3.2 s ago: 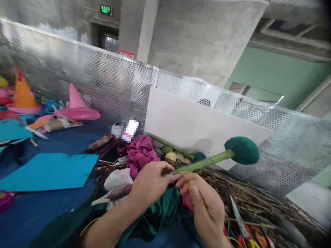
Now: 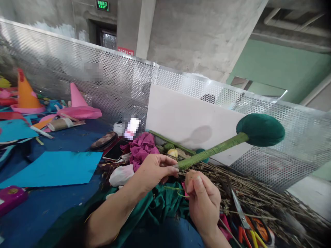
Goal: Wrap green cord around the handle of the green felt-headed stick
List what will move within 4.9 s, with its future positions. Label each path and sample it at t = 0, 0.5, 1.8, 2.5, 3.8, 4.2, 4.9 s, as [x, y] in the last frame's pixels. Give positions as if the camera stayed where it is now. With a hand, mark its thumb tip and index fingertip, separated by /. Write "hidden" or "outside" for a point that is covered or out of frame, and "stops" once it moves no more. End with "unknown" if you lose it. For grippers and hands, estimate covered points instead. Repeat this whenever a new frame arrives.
long stick with green felt head and white loop end: [192, 161] [188, 164] [182, 170] [188, 171] [192, 161] [189, 164] [187, 181]
thin green cord: [180, 191] [180, 195] [209, 197] hidden [182, 179] [188, 185] [203, 204]
left hand: [183, 170]/[179, 167] [175, 172]/[177, 168] [173, 172]/[179, 168] [169, 175]/[172, 170] [181, 176]/[180, 166] [177, 177]/[180, 169] [175, 181]/[177, 185]
right hand: [196, 177]/[190, 197] [188, 181]/[179, 189] [204, 169]/[207, 183] unknown

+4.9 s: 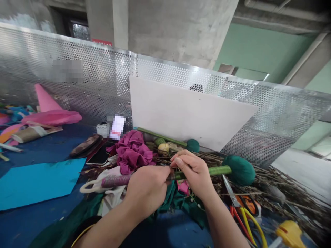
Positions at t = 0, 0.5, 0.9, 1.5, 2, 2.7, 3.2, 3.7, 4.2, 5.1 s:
long stick with green felt head and white loop end: [176, 175] [178, 178] [161, 159] [168, 163] [178, 151] [179, 154] [173, 167] [175, 175] [179, 176] [174, 160]
thin green cord: [190, 197] [193, 194] [199, 185] [192, 156] [161, 180] [167, 182] [176, 182] [190, 203] [194, 201] [199, 180]
left hand: [164, 178]/[166, 181] [169, 180]/[177, 179] [145, 164]/[155, 158] [144, 173]/[155, 163] [159, 169]/[166, 155] [164, 171]/[167, 159] [162, 173]/[167, 169] [163, 177]/[165, 180] [170, 178]/[177, 177] [153, 173]/[161, 163]
right hand: [177, 159]/[172, 170] [175, 160]/[173, 172] [223, 156]/[222, 163] [213, 149]/[214, 155] [163, 170]/[158, 173] [177, 180]/[172, 199] [177, 168]/[168, 172] [176, 159]/[169, 166] [176, 158]/[171, 168] unknown

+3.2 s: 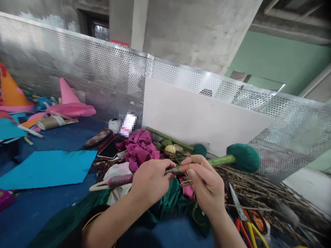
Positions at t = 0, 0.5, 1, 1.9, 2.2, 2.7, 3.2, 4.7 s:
long stick with green felt head and white loop end: [182, 169] [184, 177] [188, 178] [185, 162] [189, 157] [187, 157] [186, 158] [187, 178]
thin green cord: [187, 183] [200, 206] [204, 205] [209, 185] [211, 180] [177, 172] [178, 173] [197, 189]
left hand: [171, 174]/[176, 171] [172, 178]/[173, 181] [179, 179]/[185, 179] [165, 172]/[171, 163] [169, 170]/[176, 159] [172, 171]/[176, 162] [172, 170]/[174, 159] [174, 177]/[183, 176]
right hand: [189, 170]/[180, 173] [188, 161]/[180, 168] [186, 160]/[181, 170] unknown

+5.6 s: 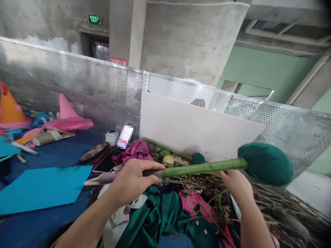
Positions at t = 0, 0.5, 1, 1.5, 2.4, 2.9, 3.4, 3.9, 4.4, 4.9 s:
long stick with green felt head and white loop end: [180, 170] [180, 165] [185, 170] [182, 176] [184, 193] [185, 191] [172, 176] [180, 173] [181, 163] [183, 165]
thin green cord: [181, 188] [174, 179] [176, 183] [174, 196] [195, 208] [198, 211] [205, 173] [209, 188] [171, 180] [174, 183]
left hand: [159, 179]/[166, 170] [164, 178]/[170, 164] [170, 183]/[174, 173] [168, 185]/[173, 181] [171, 191]/[176, 191] [176, 191]/[181, 194] [158, 177]/[167, 172] [164, 184]/[169, 172] [169, 180]/[170, 168] [172, 182]/[171, 170]

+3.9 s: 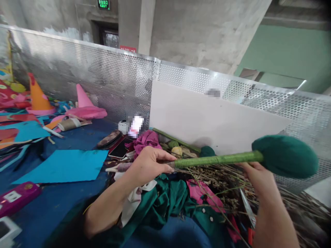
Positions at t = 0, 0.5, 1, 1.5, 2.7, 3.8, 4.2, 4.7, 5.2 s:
long stick with green felt head and white loop end: [189, 163] [191, 153] [193, 155] [191, 163] [194, 179] [190, 167] [194, 157] [187, 155] [191, 159]
thin green cord: [217, 179] [180, 168] [184, 171] [183, 173] [205, 196] [206, 161] [190, 183] [181, 167] [184, 170]
left hand: [173, 171]/[178, 161] [178, 167]/[179, 157] [181, 170]/[180, 159] [178, 173]/[182, 168] [183, 178]/[191, 179] [169, 172]/[175, 166] [179, 172]/[182, 163] [178, 168]/[179, 161] [178, 170]/[179, 163]
right hand: [238, 159]/[237, 166] [178, 173]/[173, 173] [199, 174]/[191, 192] [191, 177]/[180, 185] [191, 161]/[185, 170] [240, 153]/[236, 152] [197, 162]/[190, 161] [201, 182]/[187, 196] [185, 187]/[181, 200]

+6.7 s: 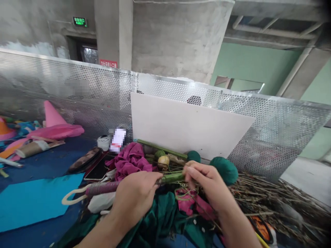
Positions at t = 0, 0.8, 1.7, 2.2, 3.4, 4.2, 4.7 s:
long stick with green felt head and white loop end: [168, 178] [173, 174] [168, 165] [175, 173] [176, 188] [159, 173] [167, 169]
thin green cord: [189, 193] [203, 191] [170, 174] [166, 188] [184, 205] [216, 165] hidden
left hand: [153, 182]/[161, 177] [152, 186]/[157, 179] [155, 179]/[160, 172] [160, 186]/[163, 176] [165, 190]/[174, 186] [143, 176]/[151, 171] [149, 183]/[154, 177]
right hand: [188, 168]/[189, 184] [218, 154]/[219, 153] [169, 186]/[163, 200] [165, 204]/[164, 220] [172, 171]/[168, 181] [233, 162]/[231, 168] unknown

